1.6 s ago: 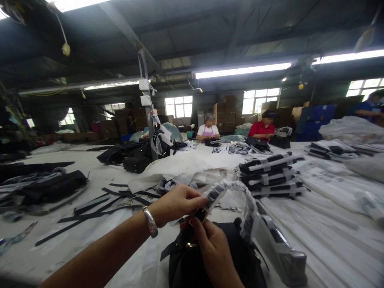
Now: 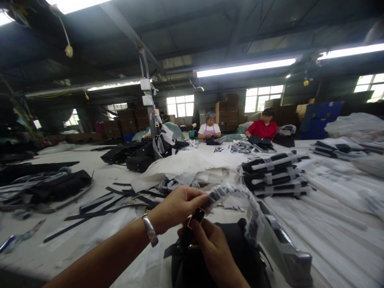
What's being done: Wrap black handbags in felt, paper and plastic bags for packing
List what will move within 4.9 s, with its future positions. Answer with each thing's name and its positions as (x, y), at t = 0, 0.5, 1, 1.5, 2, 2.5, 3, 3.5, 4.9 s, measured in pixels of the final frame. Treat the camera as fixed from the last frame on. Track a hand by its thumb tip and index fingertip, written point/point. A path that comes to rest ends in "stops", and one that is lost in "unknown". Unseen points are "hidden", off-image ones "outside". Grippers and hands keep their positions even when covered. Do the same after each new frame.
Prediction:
left hand: (212, 196)/(210, 212) (211, 201)/(210, 212) (205, 212)/(210, 198) (204, 211)/(202, 197) (196, 212)/(203, 215) (197, 212)/(202, 213) (203, 213)/(206, 202) (191, 228)/(196, 208) (157, 220)/(164, 188)
right hand: (193, 219)/(183, 227) (194, 220)/(182, 231) (195, 215)/(188, 229) (194, 224)/(188, 216) (193, 227)/(188, 224) (195, 225)/(190, 225) (181, 245)/(178, 234) (182, 238)/(179, 235) (241, 221)/(232, 218)

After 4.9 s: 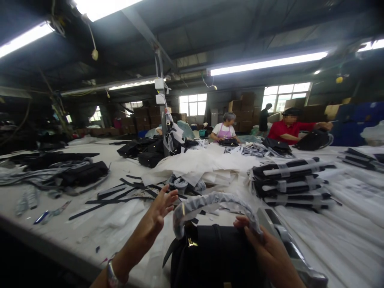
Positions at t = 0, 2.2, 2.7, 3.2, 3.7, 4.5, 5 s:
black handbag: (217, 258) (205, 281) (207, 281) (212, 277) (219, 283) (227, 264) hidden
coiled wrapped shoulder strap: (196, 187) (207, 242) (202, 221) (202, 224) (213, 226) (194, 220) hidden
left hand: (160, 213)/(169, 184) (191, 203)/(192, 216) (195, 209)/(203, 218) (199, 212)/(208, 216) (214, 216)/(220, 210) (199, 215)/(201, 218) unknown
right hand: (246, 226)/(236, 222) (209, 266)/(210, 245) (196, 231)/(197, 219) (207, 240)/(203, 238) (220, 235)/(216, 213) (301, 218)/(284, 213) (214, 197)/(215, 194)

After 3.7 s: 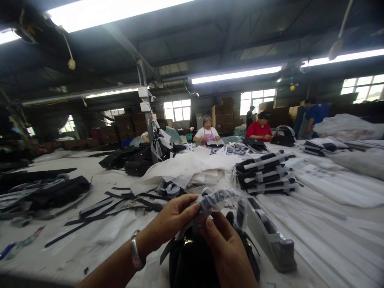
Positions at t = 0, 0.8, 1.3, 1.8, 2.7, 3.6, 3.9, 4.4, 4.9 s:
black handbag: (210, 256) (215, 241) hidden hidden (207, 244) (207, 250) (208, 251) (204, 257) (201, 256)
coiled wrapped shoulder strap: (203, 214) (188, 213) hidden hidden (190, 207) (200, 206) (202, 208) (200, 211) (196, 205)
narrow paper strip: hidden hidden (203, 195) (207, 181) (214, 225) (206, 212) (206, 216) (196, 203) (204, 213)
left hand: (202, 205)/(207, 201) (190, 206)/(193, 210) unknown
right hand: (208, 219)/(205, 205) (266, 196)/(256, 195) (204, 195)/(205, 193) (209, 181)/(210, 182) (218, 240)/(214, 238) (208, 211)/(206, 225) (206, 211)/(201, 220) (201, 213)/(200, 224) (210, 221)/(203, 210)

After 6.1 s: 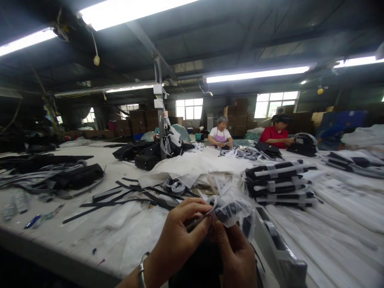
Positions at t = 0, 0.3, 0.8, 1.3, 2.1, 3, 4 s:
black handbag: (209, 266) (209, 269) (207, 272) (215, 258) (211, 260) (217, 256) (209, 262)
narrow paper strip: (202, 218) (204, 223) (204, 221) (213, 211) (213, 209) (213, 209) (222, 216)
left hand: (212, 219)/(215, 212) (209, 224)/(216, 219) (206, 223)/(213, 218) (208, 231)/(217, 210) (217, 213)/(216, 207) (216, 213)/(210, 204) (220, 222)/(219, 210)
right hand: (215, 225)/(213, 215) (214, 225)/(216, 216) (210, 226)/(214, 219) (215, 223)/(213, 217) (237, 226)/(230, 218) (309, 255)/(301, 255) (230, 242)/(226, 242)

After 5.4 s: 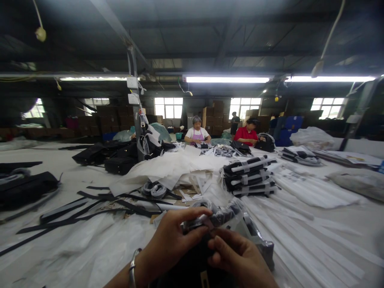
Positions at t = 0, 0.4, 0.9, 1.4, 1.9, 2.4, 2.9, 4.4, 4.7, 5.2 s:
black handbag: (192, 268) (192, 268) (196, 267) (198, 264) (199, 261) (195, 233) (195, 239) (193, 246) (191, 236) (191, 235)
coiled wrapped shoulder strap: (198, 222) (201, 226) (200, 232) (195, 227) (183, 206) (178, 185) (180, 205) (184, 203) stops
narrow paper strip: (208, 223) (210, 229) (213, 229) (202, 212) (184, 192) hidden hidden hidden hidden hidden
left hand: (207, 230)/(212, 214) (208, 234)/(212, 217) (213, 232)/(213, 217) (203, 213)/(203, 202) (189, 195)/(190, 186) (172, 172)/(176, 177) (169, 201)/(170, 196) (192, 275)/(201, 264) unknown
right hand: (214, 237)/(209, 232) (217, 243)/(212, 240) (217, 239)/(214, 248) (214, 231)/(211, 235) (232, 222)/(229, 208) (224, 214)/(215, 211) (234, 231)/(232, 219) (207, 277)/(197, 256) (192, 198)/(191, 198) (176, 172)/(177, 173)

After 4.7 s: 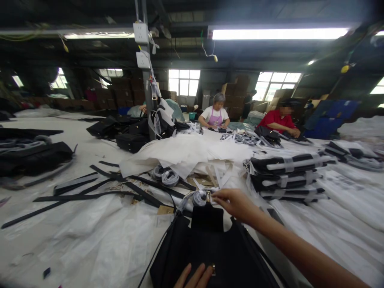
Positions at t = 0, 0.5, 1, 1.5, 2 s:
black handbag: (210, 252) (204, 233) (204, 262) (184, 262) (212, 263)
white felt sheet: hidden (189, 156) (238, 195) (229, 256) (211, 260)
right hand: (214, 201)/(212, 200) (191, 159)/(192, 160) (231, 222)/(213, 207) outside/(199, 276) outside/(201, 287)

